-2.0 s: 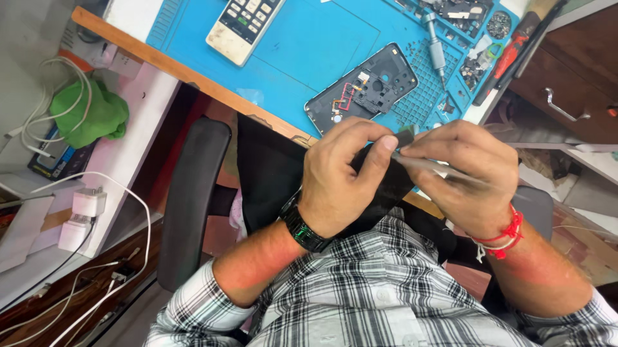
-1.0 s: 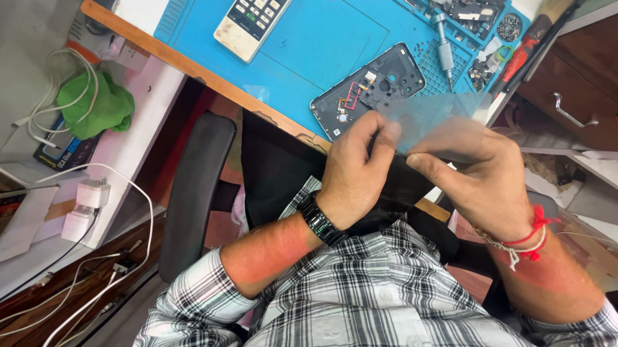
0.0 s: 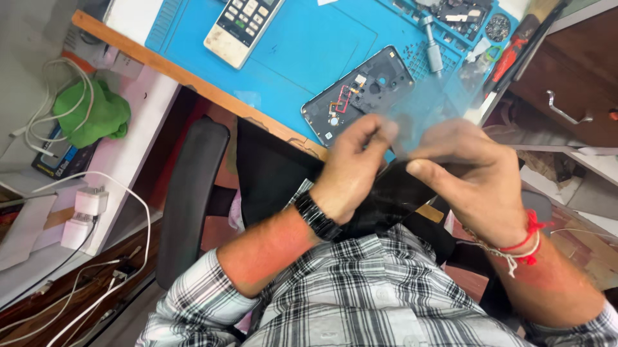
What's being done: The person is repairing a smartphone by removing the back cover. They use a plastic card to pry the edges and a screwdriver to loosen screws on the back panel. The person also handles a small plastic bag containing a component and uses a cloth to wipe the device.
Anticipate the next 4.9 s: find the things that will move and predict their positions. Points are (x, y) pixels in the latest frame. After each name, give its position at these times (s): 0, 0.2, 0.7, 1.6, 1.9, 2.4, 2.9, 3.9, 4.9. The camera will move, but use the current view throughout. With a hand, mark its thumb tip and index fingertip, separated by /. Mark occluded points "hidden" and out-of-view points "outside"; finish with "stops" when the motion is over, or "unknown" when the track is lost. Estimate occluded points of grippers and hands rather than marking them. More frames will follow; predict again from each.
black smartphone: (388, 200) (383, 191) (392, 191) (386, 206) (391, 210) (393, 212) (395, 212) (395, 212) (372, 197)
clear plastic sheet: (430, 111) (445, 95) (462, 73) (471, 180) (471, 182) (474, 188) (472, 186) (455, 201) (367, 84)
left hand: (394, 130)/(400, 134) (374, 101)/(373, 94) (409, 148)/(424, 124) (400, 210)/(399, 189) (401, 216)/(402, 188) (400, 220)/(400, 195) (398, 222)/(399, 199) (398, 226)/(400, 202) (375, 127)/(420, 111)
right hand: (414, 169)/(415, 158) (422, 156)/(422, 146) (438, 148)/(439, 139) (425, 181)/(427, 176) (426, 187)/(429, 180) (428, 191)/(429, 186) (428, 195)/(427, 193) (423, 198)/(426, 199) outside

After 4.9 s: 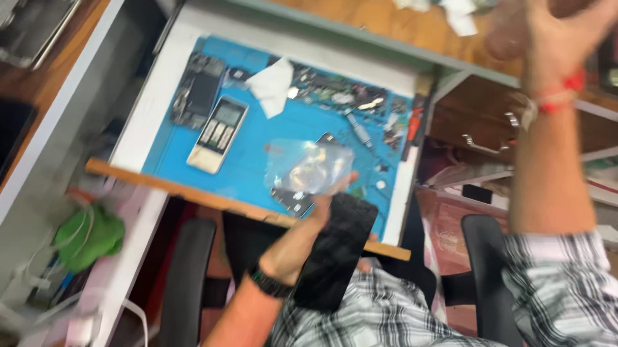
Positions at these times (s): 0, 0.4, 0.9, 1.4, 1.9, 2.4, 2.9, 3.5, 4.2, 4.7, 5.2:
black smartphone: (335, 253) (343, 246) (345, 247) (349, 248) (353, 247) (351, 244) (341, 254) (360, 257) (355, 270) (370, 262) (378, 260)
clear plastic sheet: (309, 169) (316, 163) (313, 156) (324, 157) (323, 149) (329, 148) (324, 165) (361, 183) (375, 174) (440, 184) (434, 193)
brownish plastic bottle: (512, 31) (412, 102) (398, 111) (417, 110) (419, 108) (484, 71) (518, 7) outside outside hidden hidden
left hand: (319, 198)/(355, 178) (356, 217)/(344, 163) (356, 212)/(355, 174) (362, 215)/(362, 162) (364, 209)/(360, 163) (365, 211)/(371, 163) (353, 217)/(357, 181) (378, 234)/(384, 206) (383, 251)/(386, 222) (386, 260)/(388, 216) (387, 265)/(387, 226)
right hand: (524, 15)/outside (394, 126)/(375, 113) (385, 131)/(367, 118) (399, 132)/(407, 85) (406, 138)/(379, 128) (470, 90)/(508, 47) outside (390, 198)/(359, 153) (384, 213)/(380, 210) (399, 229)/(394, 221) (400, 239)/(400, 228)

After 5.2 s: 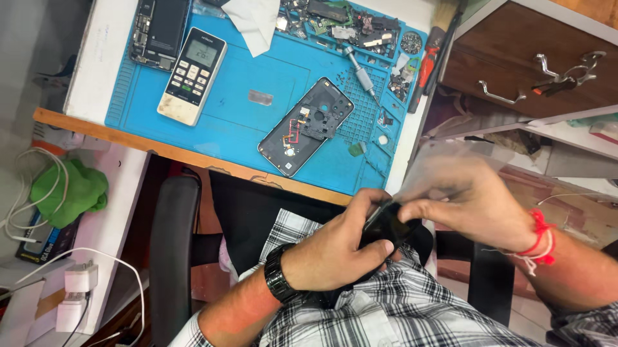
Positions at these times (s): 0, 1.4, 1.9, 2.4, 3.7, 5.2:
black smartphone: (379, 239) (391, 233) (390, 234) (386, 235) (383, 240) (387, 236)
clear plastic sheet: (449, 166) (450, 206) (435, 234) (460, 179) (443, 221) (416, 203)
left hand: (388, 245)/(391, 201) (398, 249)/(388, 196) (401, 247)/(395, 199) (391, 248)/(384, 193) (392, 253)/(383, 192) (393, 258)/(383, 193)
right hand: (405, 218)/(405, 205) (409, 209)/(406, 210) (409, 214)/(406, 211) (415, 209)/(408, 202) (415, 223)/(400, 203) (429, 216)/(405, 199)

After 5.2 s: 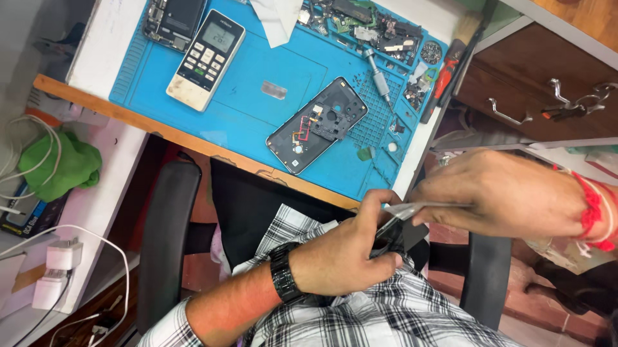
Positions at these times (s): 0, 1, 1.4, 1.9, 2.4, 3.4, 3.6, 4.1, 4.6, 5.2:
black smartphone: (393, 238) (396, 237) (393, 236) (397, 246) (402, 247) (390, 241) (385, 236) (385, 241) (390, 246) (388, 251)
clear plastic sheet: (425, 207) (438, 214) (436, 244) (438, 262) (429, 231) (398, 230) (402, 234) (431, 226) (418, 212) (437, 242)
left hand: (398, 260)/(392, 195) (398, 258)/(392, 202) (396, 261)/(392, 204) (408, 270)/(397, 214) (405, 263)/(400, 201) (396, 266)/(402, 208) (393, 265)/(397, 206) (393, 266)/(399, 212) (389, 272)/(392, 209) (394, 270)/(401, 224)
right hand: (437, 222)/(414, 202) (427, 227)/(406, 207) (431, 230)/(412, 215) (434, 241)/(406, 233) (434, 234)/(413, 214) (441, 224)/(414, 202) (443, 221)/(414, 200) (448, 217)/(422, 209) (435, 231)/(417, 209) (438, 239)/(459, 221)

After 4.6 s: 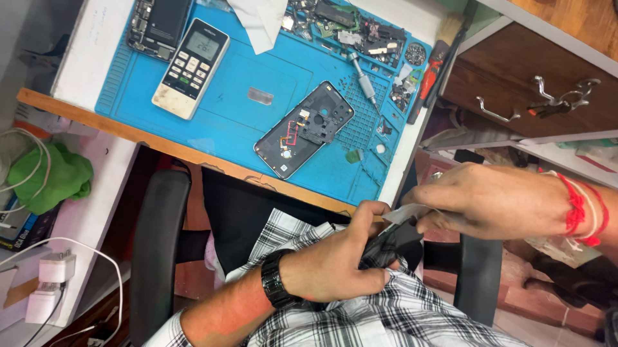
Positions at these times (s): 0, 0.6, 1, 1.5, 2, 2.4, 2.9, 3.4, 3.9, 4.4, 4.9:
black smartphone: (384, 249) (382, 253) (386, 258) (383, 248) (381, 253) (385, 252) (386, 253) (381, 247) (364, 231) (357, 238) (370, 228)
clear plastic sheet: (410, 213) (430, 242) (419, 251) (421, 222) (420, 236) (429, 219) (463, 243) (437, 201) (425, 227) (421, 220) (424, 214)
left hand: (383, 274)/(385, 211) (389, 272)/(394, 226) (388, 278)/(398, 230) (382, 270)/(393, 222) (383, 277)/(391, 227) (385, 276)/(391, 229) (383, 279)/(392, 232) (382, 275)/(386, 222) (370, 270)/(352, 176) (277, 221)/(266, 182) (386, 252)/(363, 201)
right hand: (428, 231)/(409, 210) (431, 239)/(451, 220) (463, 232)/(461, 227) (425, 237)/(433, 220) (436, 241)/(438, 227) (429, 243)/(436, 229) (432, 240)/(441, 226) (441, 214)/(433, 204) (416, 210)/(400, 193) (408, 229)/(404, 199) (402, 247)/(397, 212)

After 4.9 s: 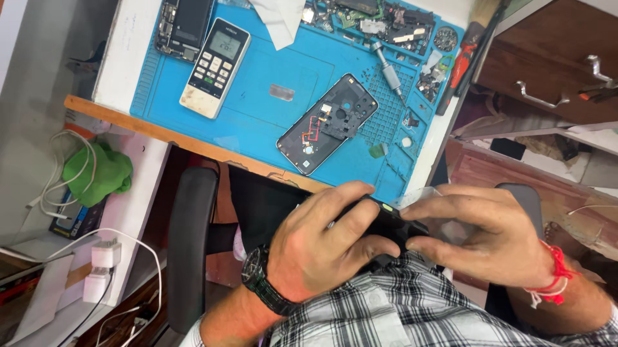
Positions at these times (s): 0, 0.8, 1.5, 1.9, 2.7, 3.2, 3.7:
black smartphone: (381, 227) (371, 234) (375, 236) (378, 240) (378, 241) (376, 232) (374, 231)
clear plastic sheet: (439, 214) (439, 221) (453, 211) (456, 246) (458, 291) (412, 44) (412, 44)
left hand: (397, 253)/(374, 201) (397, 267)/(365, 193) (390, 262)/(364, 204) (393, 266)/(365, 215) (388, 266)/(364, 218) (387, 254)/(354, 197) (371, 240)/(346, 209)
right hand: (415, 247)/(411, 212) (450, 266)/(434, 172) (468, 190)/(485, 170) (471, 222)/(476, 217) (447, 227)/(454, 217) (451, 102)/(470, 80) (453, 105)/(451, 98)

